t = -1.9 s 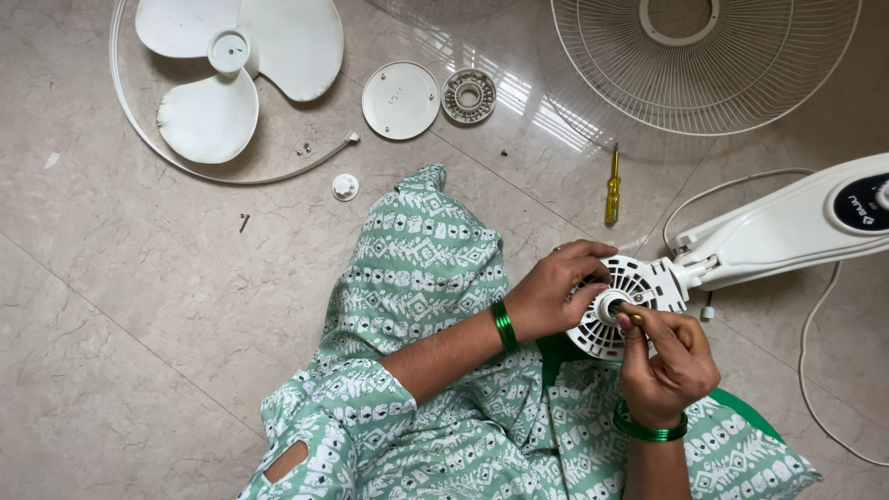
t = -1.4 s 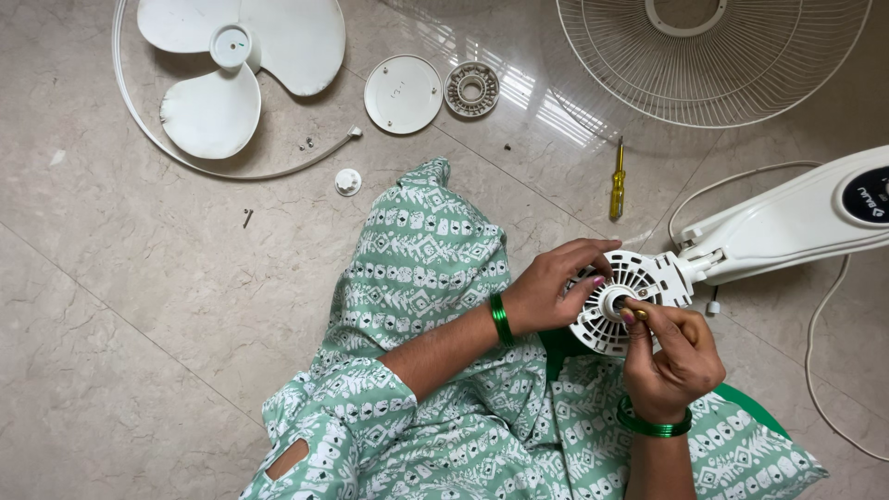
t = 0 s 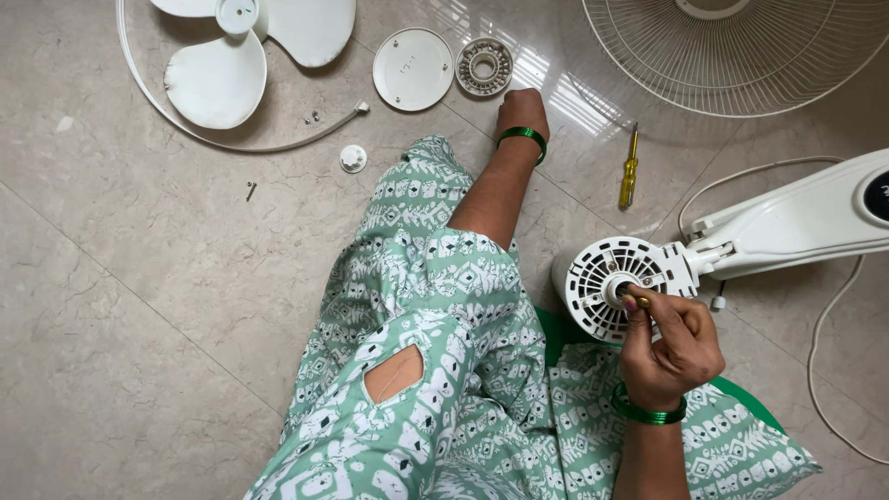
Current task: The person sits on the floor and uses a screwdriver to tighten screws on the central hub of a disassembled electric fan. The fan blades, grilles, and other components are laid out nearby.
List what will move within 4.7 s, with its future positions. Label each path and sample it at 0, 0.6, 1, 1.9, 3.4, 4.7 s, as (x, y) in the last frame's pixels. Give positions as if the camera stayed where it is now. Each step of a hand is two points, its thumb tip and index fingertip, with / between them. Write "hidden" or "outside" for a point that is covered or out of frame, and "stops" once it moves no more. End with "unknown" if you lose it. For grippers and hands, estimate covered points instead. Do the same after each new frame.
left hand: (527, 113)/(526, 107) (602, 237)/(600, 230) (598, 303)/(600, 289) (615, 335)/(597, 227) (586, 267)/(591, 259) (600, 301)/(608, 290)
right hand: (633, 290)/(639, 286) (633, 289)/(643, 281) (632, 288)/(640, 278) (644, 286)/(656, 276) (636, 281)/(647, 270) (633, 277)/(642, 268)

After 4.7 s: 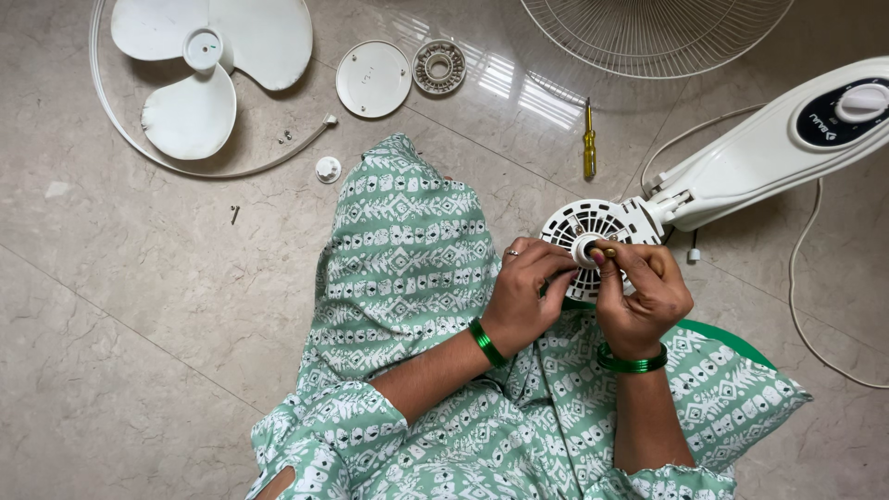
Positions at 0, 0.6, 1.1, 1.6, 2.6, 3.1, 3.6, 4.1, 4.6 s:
yellow screwdriver: (589, 143) (589, 143) (589, 143) (589, 143) (589, 143) (589, 143) (589, 143) (585, 149) (602, 99)
white fan body with motor housing: (724, 172) (725, 172) (723, 175) (724, 175) (726, 174) (727, 171) (731, 163) (750, 151) (749, 164)
left hand: (570, 276)/(576, 264) (566, 276)/(577, 257) (566, 271)/(564, 263) (564, 283)/(572, 243) (560, 273)/(574, 259) (568, 269)/(568, 260) (548, 192)/(563, 184) (578, 156)/(605, 135) (595, 109)/(603, 88)
right hand: (599, 248)/(604, 238) (600, 248)/(606, 236) (598, 249)/(605, 238) (603, 248)/(609, 236) (602, 250)/(609, 238) (600, 246)/(609, 234) (608, 245)/(620, 232) (605, 259)/(611, 243) (605, 265)/(608, 251)

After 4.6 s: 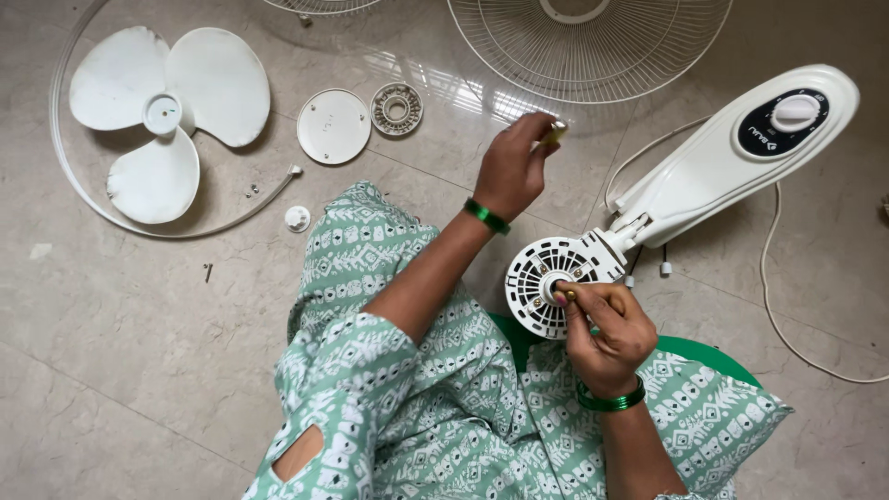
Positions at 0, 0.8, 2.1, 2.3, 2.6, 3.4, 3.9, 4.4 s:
yellow screwdriver: (550, 137) (520, 323) (526, 326) (529, 328) (529, 329) (570, 345) (563, 323) (560, 313)
white fan body with motor housing: (681, 187) (690, 223) (699, 228) stops
left hand: (546, 147)/(550, 128) (530, 319)/(520, 289) (539, 323)/(527, 290) (541, 325)/(529, 292) (541, 325)/(528, 294) (556, 331)/(575, 292) (552, 329)/(599, 312) (557, 320)/(585, 304)
right hand: (568, 292)/(567, 280) (580, 295)/(582, 285) (584, 298)/(586, 289) stops

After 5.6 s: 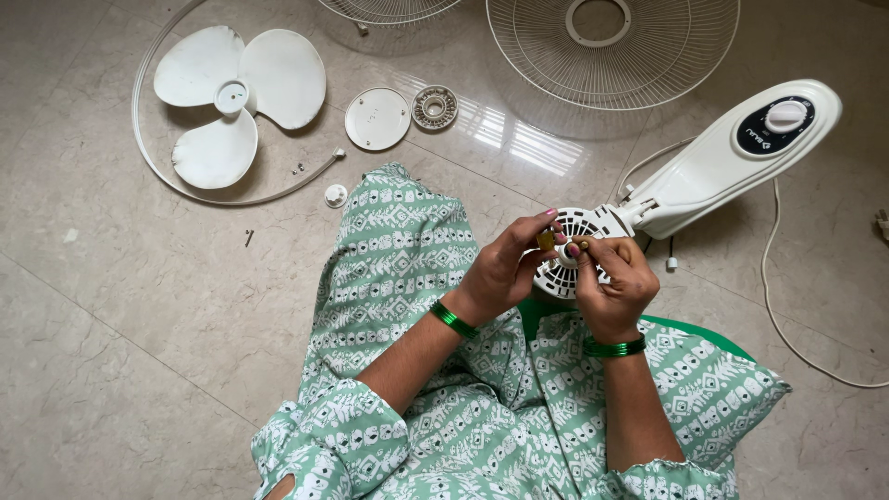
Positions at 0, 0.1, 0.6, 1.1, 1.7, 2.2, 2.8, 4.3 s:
yellow screwdriver: (547, 240) (548, 242) (548, 243) (563, 258) (567, 245) (562, 248) (520, 193) (565, 230)
left hand: (544, 251)/(552, 212) (546, 253)/(555, 219) (548, 255)/(556, 222) (548, 260)/(581, 233) (556, 247)/(584, 223) (552, 245)/(587, 213) (511, 193)/(513, 161) (578, 247)/(597, 211)

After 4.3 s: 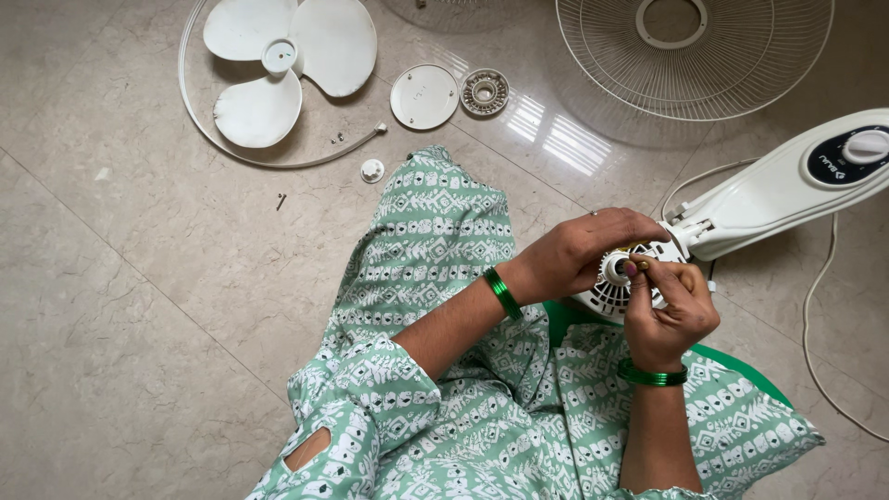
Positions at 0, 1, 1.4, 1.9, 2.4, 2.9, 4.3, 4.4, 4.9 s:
yellow screwdriver: (625, 247) (625, 233) (625, 228) (619, 232) hidden hidden hidden hidden hidden
left hand: (635, 267)/(667, 234) (607, 252)/(655, 216) (611, 244)/(656, 208) (601, 241)/(652, 218) (616, 256)/(664, 237) (623, 237)/(663, 227) (611, 239)/(658, 227) stops

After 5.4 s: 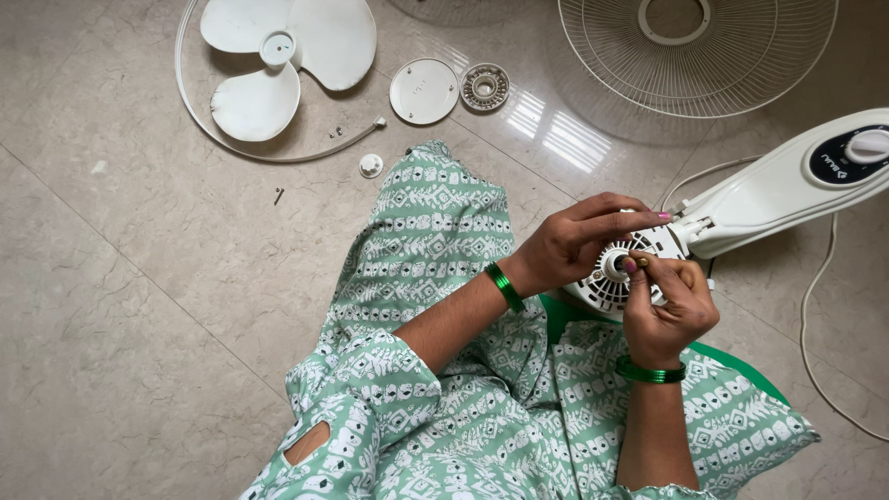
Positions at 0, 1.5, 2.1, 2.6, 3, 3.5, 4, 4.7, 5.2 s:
left hand: (614, 232)/(661, 219) (631, 244)/(657, 203) (626, 238)/(657, 202) (636, 241)/(665, 205) (631, 234)/(660, 187) (637, 242)/(668, 216) (625, 245)/(669, 215) (643, 251)/(688, 218) (646, 242)/(685, 222)

